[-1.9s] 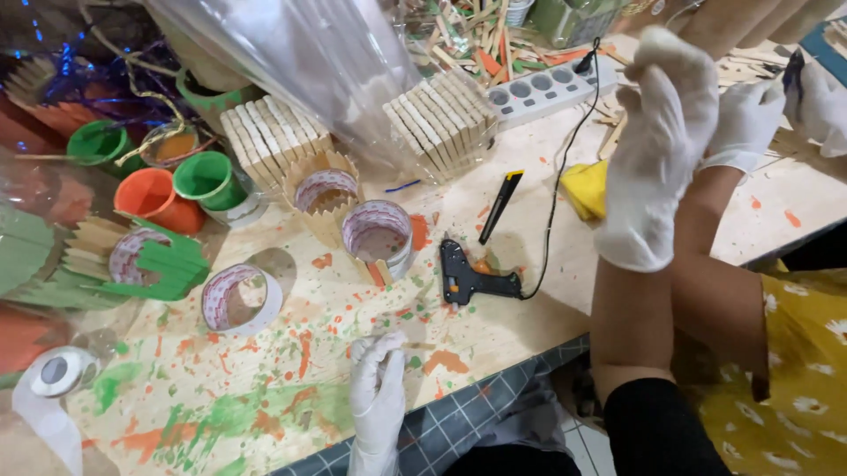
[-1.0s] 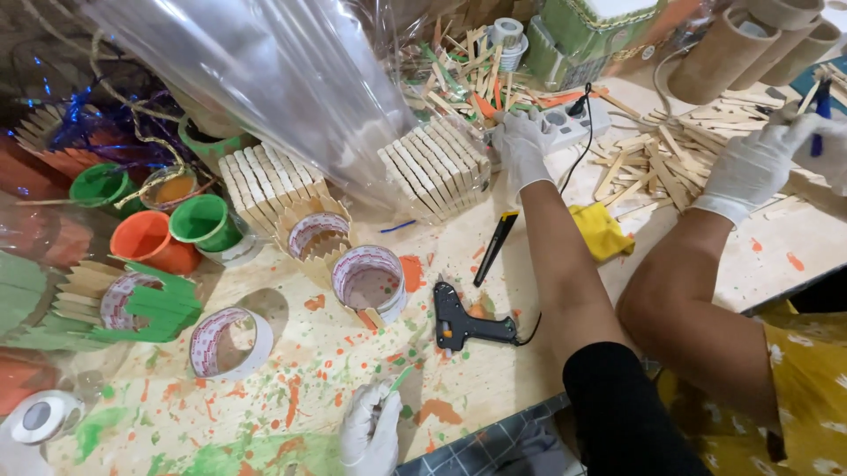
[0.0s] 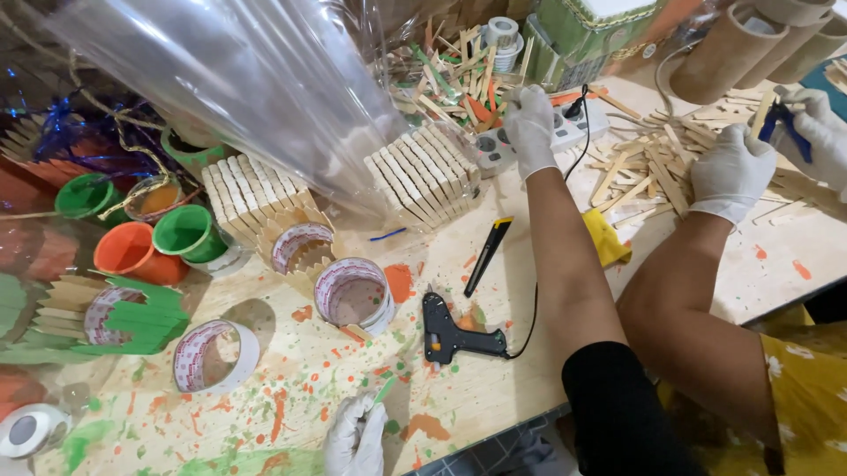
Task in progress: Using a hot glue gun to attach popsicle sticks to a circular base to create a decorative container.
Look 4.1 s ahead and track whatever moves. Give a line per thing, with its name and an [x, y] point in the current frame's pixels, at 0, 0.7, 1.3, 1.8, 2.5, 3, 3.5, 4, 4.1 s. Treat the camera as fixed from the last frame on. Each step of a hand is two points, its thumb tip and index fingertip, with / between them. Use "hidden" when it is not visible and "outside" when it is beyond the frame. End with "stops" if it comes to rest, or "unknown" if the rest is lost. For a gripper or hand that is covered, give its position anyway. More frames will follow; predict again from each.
short green stick: [384, 390] [381, 391] [354, 375] [311, 341] stops
orange and green popsicle stick: hidden hidden [495, 86] [470, 68] [412, 399] [388, 434] [378, 431] stops
plain wooden popsicle stick: hidden hidden hidden hidden [417, 329] [489, 333] [549, 335] [535, 302] [535, 302]
left hand: [378, 411]/[372, 391] [376, 406]/[371, 388] [355, 406]/[359, 391] [343, 414]/[285, 386] [401, 436]/[385, 407] [375, 423]/[377, 405] [348, 434]/[355, 421] stops
right hand: [517, 102]/[502, 99] [477, 108]/[505, 132] [493, 99]/[492, 100] [467, 84]/[471, 83] [417, 402]/[416, 398] [426, 437]/[415, 429] [556, 376]/[535, 369] [424, 442]/[422, 415] [419, 436]/[421, 422]

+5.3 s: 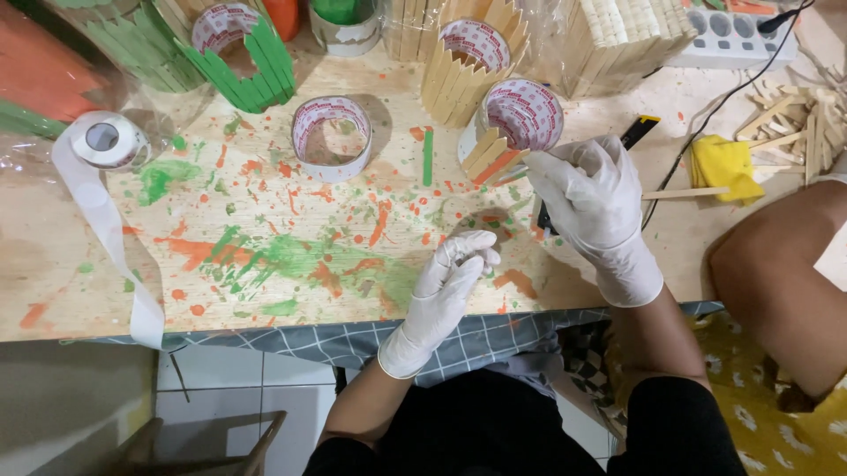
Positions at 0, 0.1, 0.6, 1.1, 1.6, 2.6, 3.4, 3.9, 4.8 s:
right hand: [537, 170]/[532, 164] [539, 169]/[531, 161] [535, 169]/[530, 148] [529, 162]/[527, 135] [532, 157]/[530, 133] stops

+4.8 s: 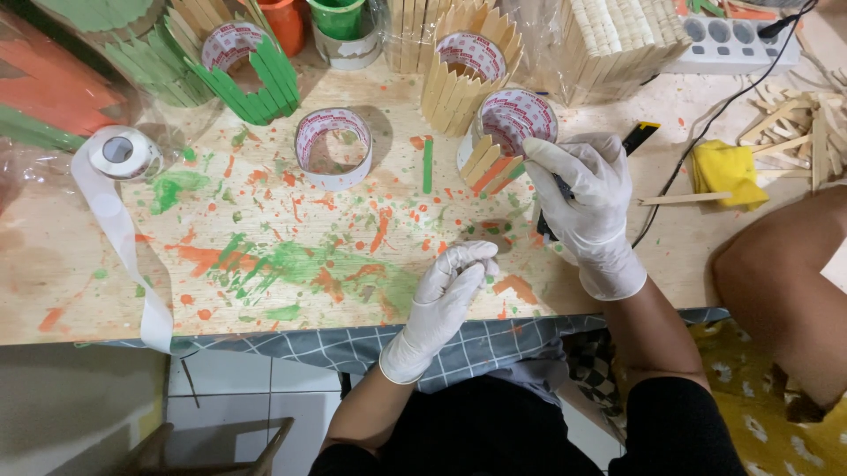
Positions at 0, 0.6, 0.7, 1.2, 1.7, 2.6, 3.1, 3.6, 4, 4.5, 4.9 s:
orange and green popsicle stick: [510, 177] [508, 186] [509, 186] [531, 208] [559, 245] [530, 239] [532, 237] [532, 239] [525, 233] [521, 227] [529, 220]
black hot glue gun: [547, 218] [547, 218] [547, 218] [547, 218] [547, 218] [547, 218] [547, 218] [547, 218] [556, 216] [551, 215] [586, 250]
left hand: [481, 267]/[493, 249] [481, 268]/[493, 250] [481, 267]/[493, 250] [476, 266]/[483, 244] [478, 267]/[490, 250] [502, 268]/[502, 282] [501, 266]/[502, 278] [500, 267]/[499, 283] [503, 263]/[501, 284] [493, 263]/[497, 275] [502, 257]/[502, 263]
right hand: [528, 161]/[529, 145] [524, 163]/[533, 137] [525, 163]/[527, 141] [565, 201]/[563, 192] [598, 240]/[597, 233] [667, 199]/[642, 178] [682, 207]/[672, 216] [679, 209]/[670, 212] [578, 239]/[603, 187] [571, 239]/[578, 195] [579, 260]/[596, 216]

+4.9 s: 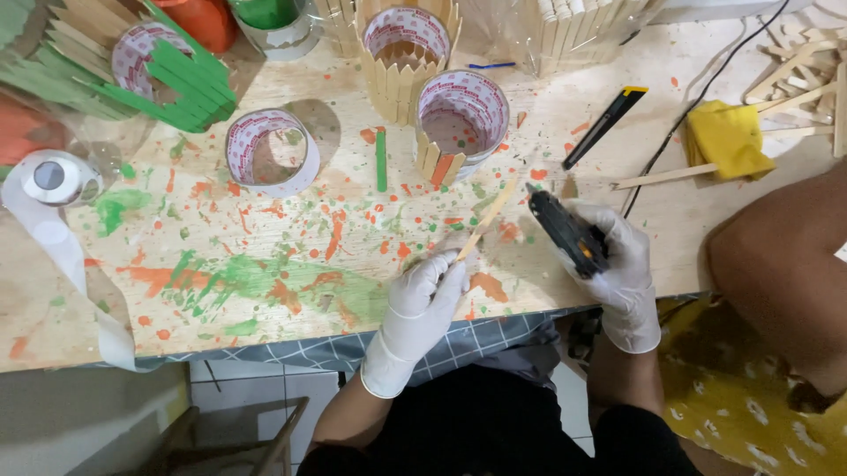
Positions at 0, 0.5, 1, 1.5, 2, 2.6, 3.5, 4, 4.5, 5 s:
orange and green popsicle stick: [488, 218] [496, 223] [501, 223] [503, 228] [502, 227] [503, 219] [502, 217] [496, 216] [492, 221] [503, 263]
black hot glue gun: [569, 235] [559, 261] [559, 263] [560, 262] [565, 255] [569, 246] [573, 238] [574, 201] [550, 187] [495, 216]
left hand: [461, 260]/[462, 267] [468, 263]/[463, 262] [470, 265]/[465, 262] [472, 265]/[467, 262] [472, 266]/[467, 263] [470, 264]/[465, 261] [476, 263]/[471, 255] [468, 257]/[464, 257] [461, 256]/[465, 260] [459, 269]/[459, 286]
right hand: [552, 254]/[570, 205] [542, 275]/[546, 248] [539, 273]/[549, 240] [538, 269]/[548, 253] [542, 262]/[553, 253] [543, 260]/[558, 250] [543, 251]/[560, 244] [551, 227]/[583, 185] [547, 218]/[573, 167] [537, 258]/[536, 238]

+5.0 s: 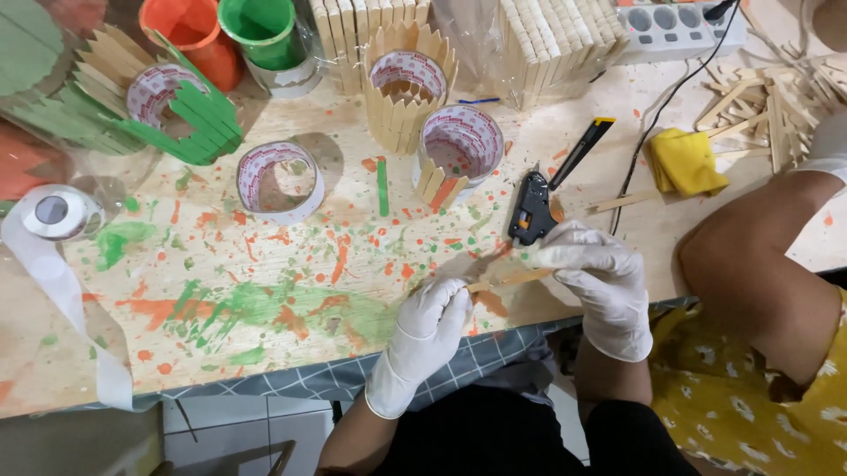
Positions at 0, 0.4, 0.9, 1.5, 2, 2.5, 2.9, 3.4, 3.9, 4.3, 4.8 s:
orange and green popsicle stick: [510, 279] [507, 223] [470, 205] [462, 202] [460, 197] [461, 197] [461, 196] [460, 198] [461, 197] [467, 194] [472, 192]
left hand: [467, 288]/[467, 304] [466, 288]/[472, 278] [468, 290]/[476, 279] [469, 293]/[477, 282] stops
right hand: [542, 272]/[541, 254] [543, 224]/[547, 213] [500, 191]/[498, 196] [489, 190]/[483, 183] [477, 184]/[472, 173] [482, 179]/[475, 170] [483, 181]/[476, 170] [481, 178]/[473, 170] [478, 184]/[476, 164] [460, 207]/[472, 165] [468, 209]/[478, 177]

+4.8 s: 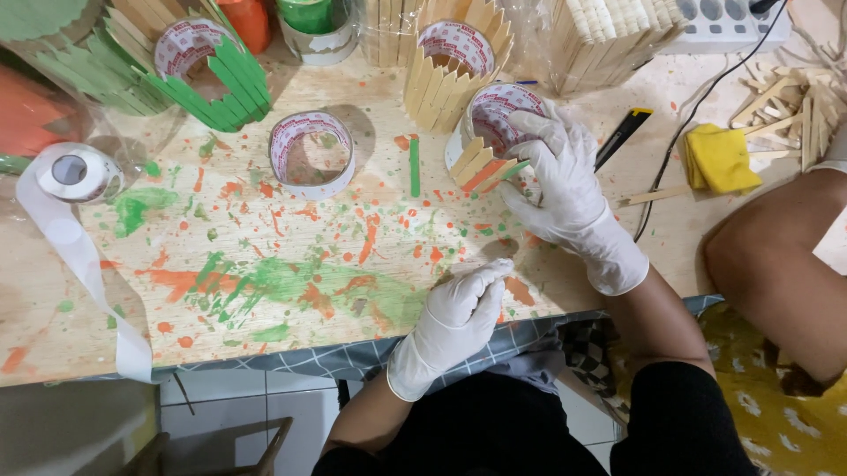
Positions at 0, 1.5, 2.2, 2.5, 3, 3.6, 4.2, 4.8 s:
left hand: [498, 282]/[508, 271] [498, 280]/[508, 269] [497, 278]/[508, 267] [491, 277]/[503, 264] [473, 268]/[486, 257] [473, 256]/[487, 245] [481, 265]/[493, 249] [490, 272]/[503, 261]
right hand: [498, 192]/[513, 159] [495, 199]/[504, 135] [500, 203]/[526, 120] [693, 124]/[758, 50] outside outside outside [681, 30]/outside

